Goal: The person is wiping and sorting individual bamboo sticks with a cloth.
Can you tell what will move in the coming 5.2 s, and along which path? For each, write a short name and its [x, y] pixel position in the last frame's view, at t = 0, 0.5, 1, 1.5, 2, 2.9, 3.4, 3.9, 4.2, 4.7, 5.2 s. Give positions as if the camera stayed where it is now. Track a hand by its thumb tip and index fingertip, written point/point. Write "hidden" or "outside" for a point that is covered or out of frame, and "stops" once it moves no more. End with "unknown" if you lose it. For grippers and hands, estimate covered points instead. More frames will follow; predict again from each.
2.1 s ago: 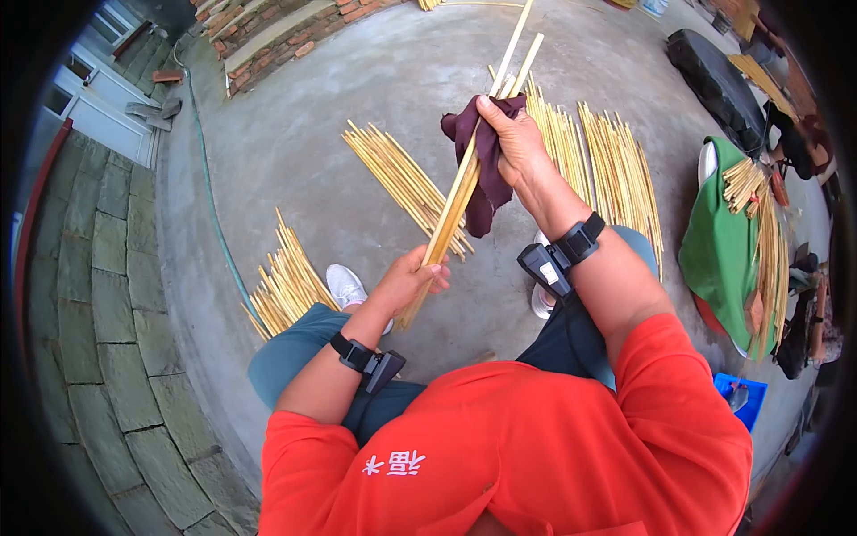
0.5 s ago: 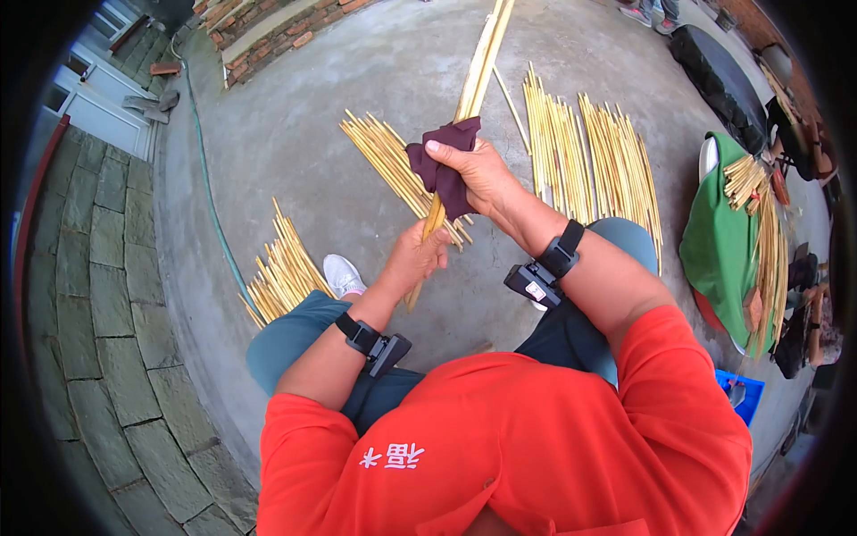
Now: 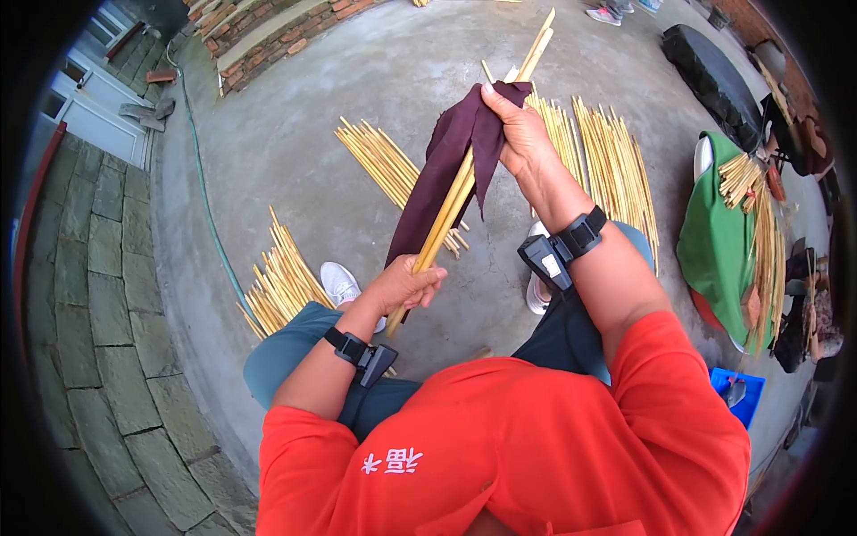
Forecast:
dark purple cloth: [455, 147] [416, 205] [433, 183] [451, 144] [414, 219] [477, 209] [460, 188] [436, 199] [433, 195] [450, 184] [489, 129]
small bunch of bamboo sticks: [463, 181] [426, 174] [441, 155] [473, 117] [417, 132] [370, 238] [260, 233] [288, 231] [291, 228] [392, 210] [234, 301]
left hand: [442, 267]/[436, 279] [443, 247]/[442, 247] [444, 255]/[450, 257] [410, 241]/[431, 272] [411, 231]/[431, 246] [376, 245]/[359, 234] [272, 238]/[252, 243] [306, 234]/[285, 235] [307, 231]/[287, 237] [416, 220]/[387, 212] [245, 301]/[231, 305]
right hand: [486, 83]/[486, 87] [402, 174]/[402, 175] [423, 136]/[422, 142] [456, 87]/[457, 99] [397, 179]/[399, 187] [421, 222]/[420, 216] [452, 144]/[456, 135] [415, 149]/[414, 164] [419, 142]/[411, 160] [474, 106]/[458, 118] [516, 80]/[506, 82]

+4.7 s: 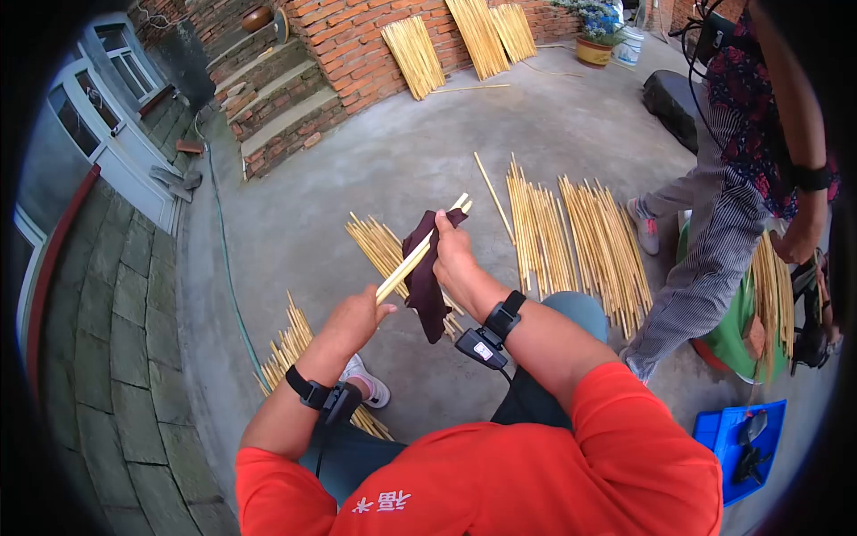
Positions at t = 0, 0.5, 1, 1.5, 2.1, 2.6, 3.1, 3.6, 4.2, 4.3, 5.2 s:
dark purple cloth: [426, 275] [453, 227] [449, 264] [462, 254] [445, 275] [445, 270] [462, 264] [471, 247] [478, 253] [475, 253] [463, 257]
small bunch of bamboo sticks: [375, 297] [251, 360] [297, 449] [312, 460] hidden hidden hidden hidden hidden hidden hidden
left hand: [393, 305]/[372, 299] [260, 362]/[248, 363] [306, 456]/[309, 461] [329, 480]/[330, 484] [306, 402]/[301, 406] [308, 398]/[298, 395] [302, 394]/[302, 391] [316, 243]/[312, 235] [432, 318]/[425, 298] [432, 320]/[423, 301] [395, 287]/[381, 285]
right hand: [441, 208]/[430, 219] [471, 181]/[464, 184] [464, 194]/[457, 200] [463, 198]/[454, 205] [447, 219]/[441, 227] [446, 215]/[441, 222] [471, 202]/[465, 208] [485, 192]/[479, 197] [494, 210]/[486, 212] [491, 212]/[482, 215] [477, 215]/[469, 226]

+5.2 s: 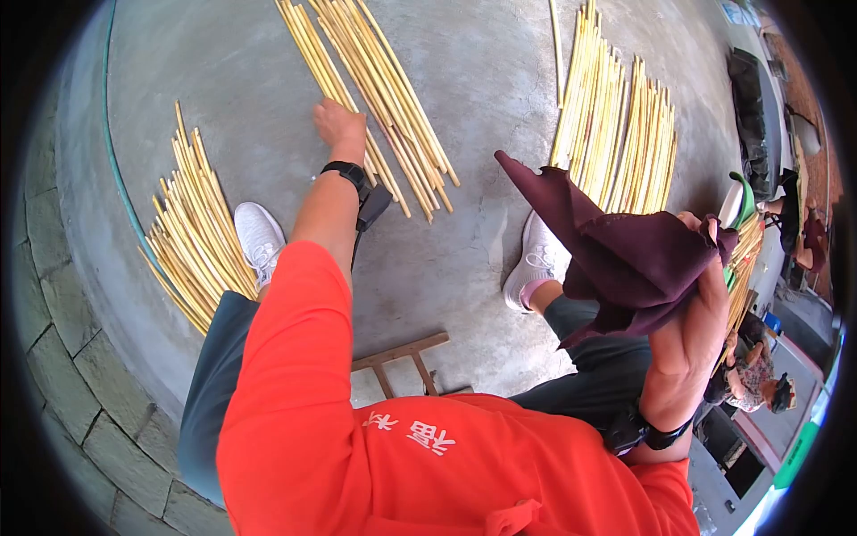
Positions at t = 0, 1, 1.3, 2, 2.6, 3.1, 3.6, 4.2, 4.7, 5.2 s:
dark purple cloth: [632, 261] [644, 289] [652, 323] [554, 492] [426, 335] [435, 354] [510, 419] [437, 396] [451, 363] [420, 308]
bunch of long bamboo sticks: [335, 96] [330, 120] [336, 122] [641, 399] [333, 225] [345, 290] [359, 258] [492, 481] [416, 340] [386, 352]
left hand: [358, 111]/[334, 104] [349, 139]/[339, 147] [361, 131]/[364, 137] [492, 416]/[499, 385] [400, 292]/[408, 275] [395, 299]/[401, 300] [447, 353]/[450, 316] [525, 475]/[586, 409] [471, 375]/[494, 304] [432, 367]/[458, 322]
right hand: [718, 228]/[687, 221] [724, 254]/[692, 247] [734, 273]/[699, 264] outside/[595, 470] [378, 341]/[376, 272] [387, 361]/[390, 318] [613, 455]/[469, 347] [423, 404]/[473, 297] [508, 308]/[479, 309] [481, 270]/[461, 247]

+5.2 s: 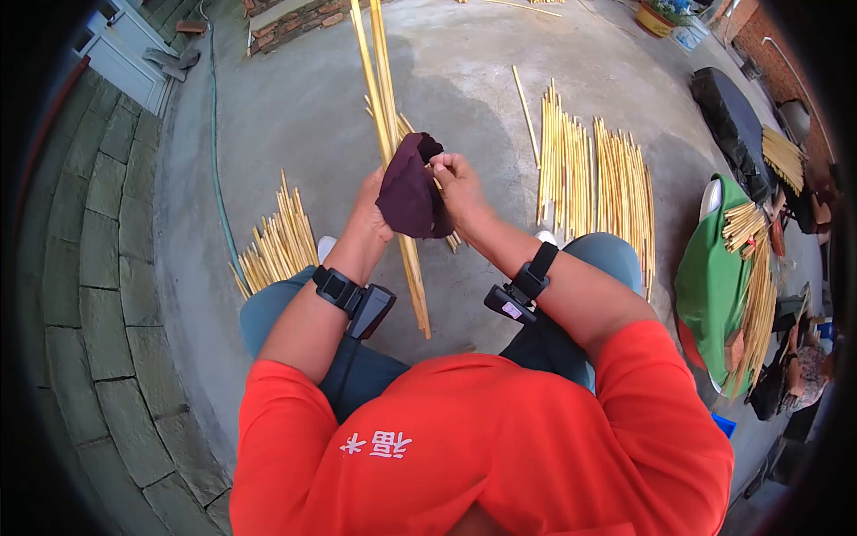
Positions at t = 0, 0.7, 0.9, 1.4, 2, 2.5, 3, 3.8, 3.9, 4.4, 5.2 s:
dark purple cloth: [414, 190] [447, 162] [442, 167] [439, 166] [449, 181] [448, 179] [463, 188] [460, 159] [461, 178] stops
bunch of long bamboo sticks: [392, 154] [406, 143] [396, 141] [379, 143] [417, 150] [382, 145] [403, 159] [366, 143] [375, 141] [454, 147] [443, 148]
left hand: [404, 156]/[415, 155] [423, 175]/[420, 175] [421, 169]/[414, 163] [410, 162]/[403, 159] [437, 190]/[429, 186] [405, 172]/[398, 171] [427, 194]/[425, 190] [396, 169]/[391, 165] [404, 174]/[398, 169] [454, 204]/[459, 192] [455, 215]/[465, 225]
right hand: [432, 164]/[426, 161] [432, 148]/[420, 135] [416, 159]/[406, 146] [415, 169]/[408, 154] [417, 185]/[404, 180] [419, 170]/[407, 168] [435, 192]/[428, 184] [431, 163]/[421, 140] [442, 156]/[431, 145] [440, 184]/[433, 169] [438, 189]/[442, 191]

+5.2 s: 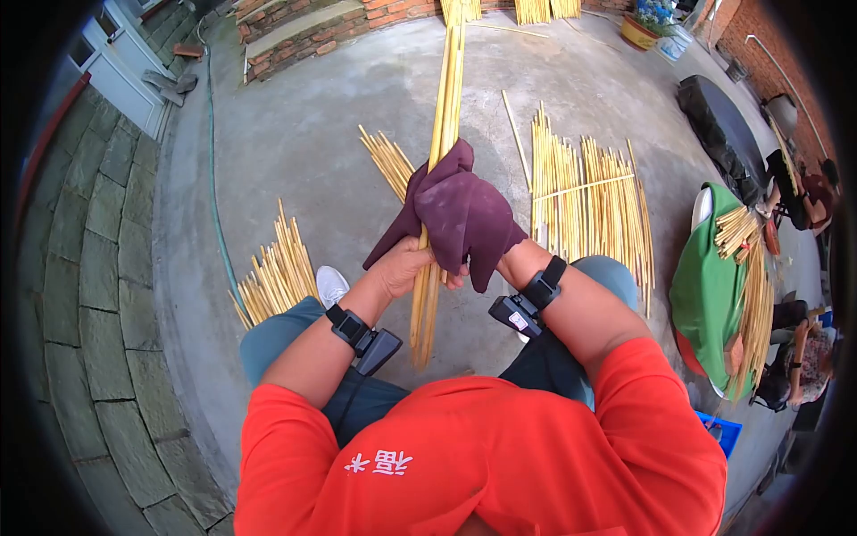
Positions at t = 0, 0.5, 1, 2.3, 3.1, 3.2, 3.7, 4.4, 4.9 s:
dark purple cloth: [457, 214] [517, 164] [502, 175] [476, 218] [557, 150] [557, 173] [472, 223] [450, 224] [472, 200]
bunch of long bamboo sticks: [437, 181] [479, 196] [474, 194] [403, 221] [367, 166] [369, 165] [405, 184] [374, 176] [390, 191]
left hand: [450, 245]/[459, 255] [458, 267]/[464, 262] [459, 262]/[463, 264] [387, 234]/[370, 220] [376, 191]/[374, 201] [377, 185]/[381, 199] [415, 194]/[418, 204] [390, 175]/[392, 176] [408, 219]/[405, 202]
right hand: [433, 221]/[436, 222] [511, 139]/[508, 130] [485, 161]/[483, 156] [460, 231]/[456, 221] [544, 153]/[545, 147] [522, 164]/[518, 158] [442, 222]/[438, 218] [399, 208]/[408, 201] [438, 203]/[438, 202]

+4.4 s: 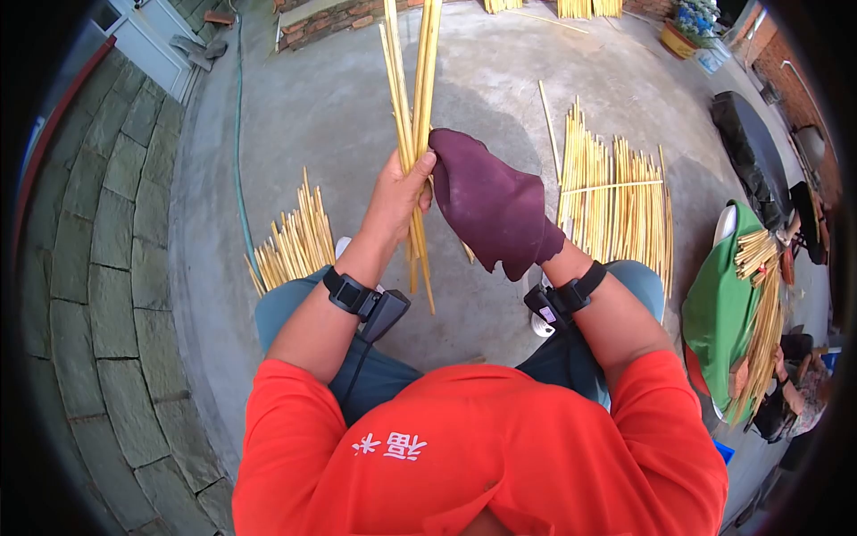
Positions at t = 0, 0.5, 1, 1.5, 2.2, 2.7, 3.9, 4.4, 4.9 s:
dark purple cloth: [491, 204] [512, 182] [503, 196] [518, 181] [523, 175] [552, 161] [500, 203] [500, 207] [496, 208]
bunch of long bamboo sticks: [414, 147] [428, 164] [487, 162] [507, 161] [507, 168] [505, 175] [456, 170] [457, 176] [445, 178]
left hand: [431, 148]/[432, 150] [444, 195]/[443, 177] [487, 210]/[491, 214] [478, 213]/[466, 202] [494, 227]/[493, 231] [481, 238]/[486, 245] [467, 214]/[473, 226] [469, 218]/[478, 223] [460, 205]/[470, 212]
right hand: [442, 181]/[450, 175] [479, 182]/[478, 180] [485, 177]/[478, 178] [500, 148]/[489, 149] [516, 143]/[510, 137] [519, 137]/[526, 137] [467, 195]/[463, 183] [507, 163]/[479, 175] [483, 180]/[474, 187]

